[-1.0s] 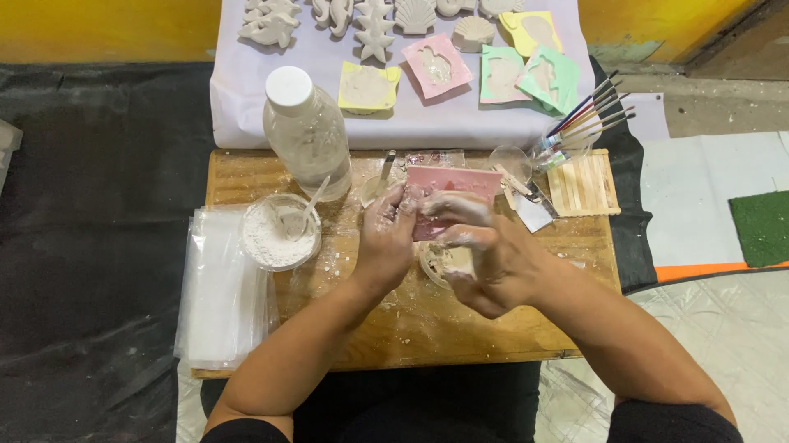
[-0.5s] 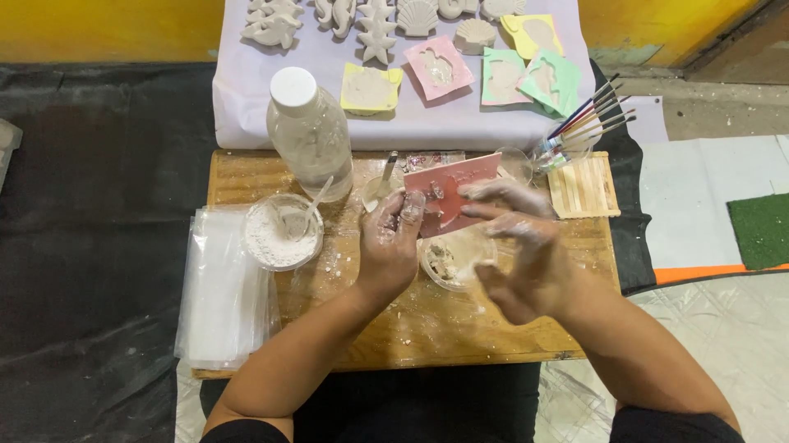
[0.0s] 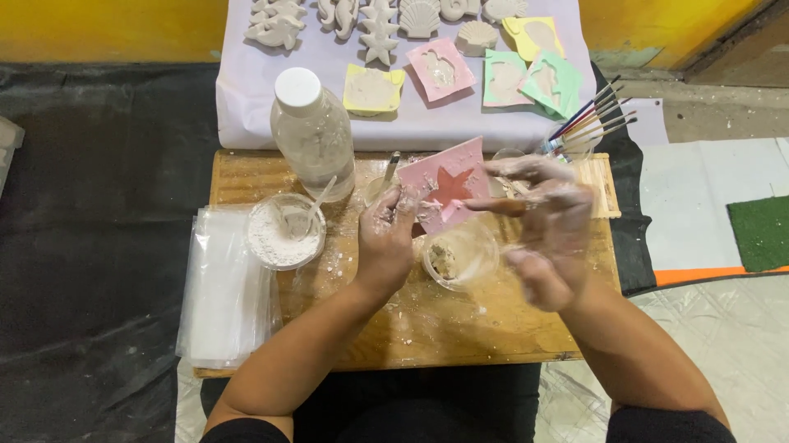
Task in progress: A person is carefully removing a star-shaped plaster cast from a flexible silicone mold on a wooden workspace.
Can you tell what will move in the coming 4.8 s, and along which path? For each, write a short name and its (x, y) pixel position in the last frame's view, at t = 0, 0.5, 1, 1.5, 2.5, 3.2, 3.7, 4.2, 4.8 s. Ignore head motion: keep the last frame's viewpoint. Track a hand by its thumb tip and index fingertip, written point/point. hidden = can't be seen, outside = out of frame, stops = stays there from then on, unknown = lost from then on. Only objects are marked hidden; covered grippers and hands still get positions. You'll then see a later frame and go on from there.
pink silicone star mold: (446, 187) (447, 191) (437, 185) (453, 260) (444, 250) stops
clear plastic cup with plaster scraps: (460, 255) (460, 255) (460, 255) (547, 226) (438, 240) (428, 250) (403, 237) (405, 240) (418, 241)
left hand: (412, 224)/(405, 199) (385, 224)/(410, 192) (405, 212)/(404, 202) (429, 251)/(435, 252) (455, 279)/(430, 206) (434, 292)/(426, 210) (431, 274)/(381, 186) (433, 284)/(383, 199) (443, 283)/(409, 205)
right hand: (503, 256)/(534, 193) (529, 227)/(566, 187) (500, 275)/(489, 280) (659, 290)/(648, 242) (454, 232)/(489, 219) (494, 238)/(468, 222) (468, 262)/(441, 245) (490, 244)/(469, 252) (456, 238)/(462, 198)

